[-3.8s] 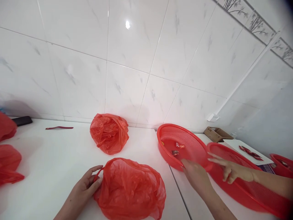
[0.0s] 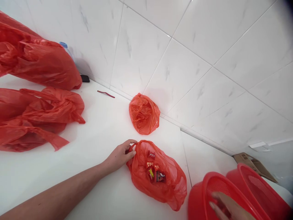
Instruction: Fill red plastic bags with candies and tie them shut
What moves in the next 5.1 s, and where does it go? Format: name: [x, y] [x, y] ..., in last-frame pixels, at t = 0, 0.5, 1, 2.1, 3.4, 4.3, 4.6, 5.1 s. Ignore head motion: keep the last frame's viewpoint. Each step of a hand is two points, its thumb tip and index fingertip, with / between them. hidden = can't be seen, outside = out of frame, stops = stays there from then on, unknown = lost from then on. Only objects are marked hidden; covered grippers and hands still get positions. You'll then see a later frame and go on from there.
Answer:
red plastic bag: [157, 174] [158, 174] [156, 175] [154, 173] [154, 175] [155, 173] [155, 173] [183, 197]
few wrapped candies: hidden hidden [184, 196] [156, 154] [156, 154] [156, 154] [156, 154] hidden
left hand: [135, 151]/[138, 145] [135, 152]/[138, 145] [135, 153]/[138, 145] [136, 154]/[135, 142] [134, 150]/[133, 143] [134, 153]/[135, 144] [136, 152]/[136, 142] [184, 138]/[185, 118]

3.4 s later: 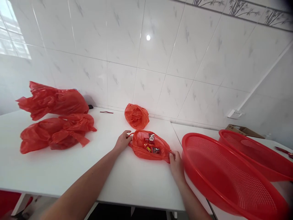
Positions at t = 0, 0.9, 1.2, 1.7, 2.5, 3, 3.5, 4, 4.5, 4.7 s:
red plastic bag: [150, 147] [150, 146] [149, 144] [153, 127] [149, 121] [152, 125] [154, 125] [155, 127] [156, 132] [155, 135]
left hand: [133, 135]/[132, 133] [133, 136]/[133, 133] [133, 134]/[133, 131] [144, 104]/[144, 98] [147, 110]/[151, 111] [156, 125]/[158, 120] [153, 119]/[154, 121] [153, 121]/[154, 124] [157, 143]/[154, 140] [163, 141]/[168, 135]
right hand: [172, 153]/[170, 154] [175, 149]/[176, 151] [170, 143]/[172, 147] [189, 120]/[189, 121] [156, 116]/[155, 112] [156, 115]/[157, 123] [159, 120]/[155, 121] [160, 121]/[154, 117] [159, 131]/[157, 130] [159, 130]/[157, 129]

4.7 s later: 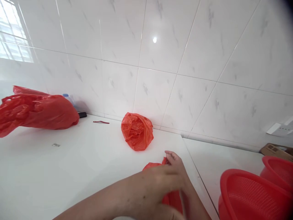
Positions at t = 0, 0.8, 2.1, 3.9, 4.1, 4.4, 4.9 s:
red plastic bag: [163, 180] [67, 166] [51, 168] stops
red plastic bag: hidden hidden hidden [147, 175] [152, 172] [172, 163] [163, 170]
red bag stuffed with bags: [137, 131] [137, 131] [149, 138] stops
left hand: [181, 219]/[191, 204] [69, 154]/[76, 150] [140, 144]/[143, 141] unknown
right hand: [167, 156]/[164, 153] [166, 158]/[163, 156] [158, 156]/[167, 142] [163, 187]/[158, 168] [174, 173]/[172, 179] [191, 168]/[192, 180] [193, 169]/[193, 168]

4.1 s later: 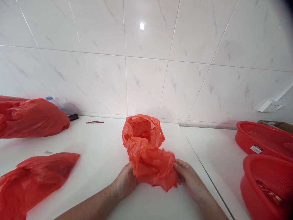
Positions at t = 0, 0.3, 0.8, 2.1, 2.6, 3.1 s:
red plastic bag: [152, 165] [172, 153] [163, 161] [175, 171] [176, 178] [167, 186]
left hand: [145, 161]/[155, 164] [136, 156]/[138, 150] [145, 174]/[153, 165] [151, 166]/[146, 171] [156, 183]/[166, 190] [141, 191]/[147, 193]
right hand: [174, 162]/[173, 169] [190, 154]/[192, 166] [192, 155]/[192, 155] [166, 169]/[163, 168] unknown

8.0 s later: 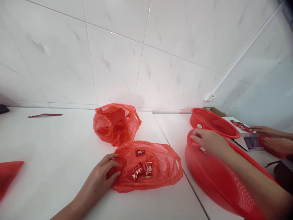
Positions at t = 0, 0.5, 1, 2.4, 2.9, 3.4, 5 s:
red plastic bag: [146, 166] [144, 167] [146, 166] [143, 172] [140, 175] hidden [124, 180]
few wrapped candies: hidden [204, 150] [203, 150] [137, 163] [137, 163] hidden hidden
left hand: [117, 170]/[118, 172] [121, 169]/[119, 169] [120, 172]/[120, 164] [116, 177]/[116, 173] [110, 165]/[111, 166] [94, 122]/[91, 125] [126, 148]/[123, 155]

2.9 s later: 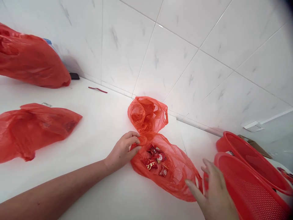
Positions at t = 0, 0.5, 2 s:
red plastic bag: [166, 166] hidden [170, 162]
left hand: [139, 146]/[139, 148] [177, 105]/[172, 107] [165, 138]/[162, 142]
right hand: [191, 179]/[201, 165] [245, 145]/[237, 138] [176, 141]/[171, 129]

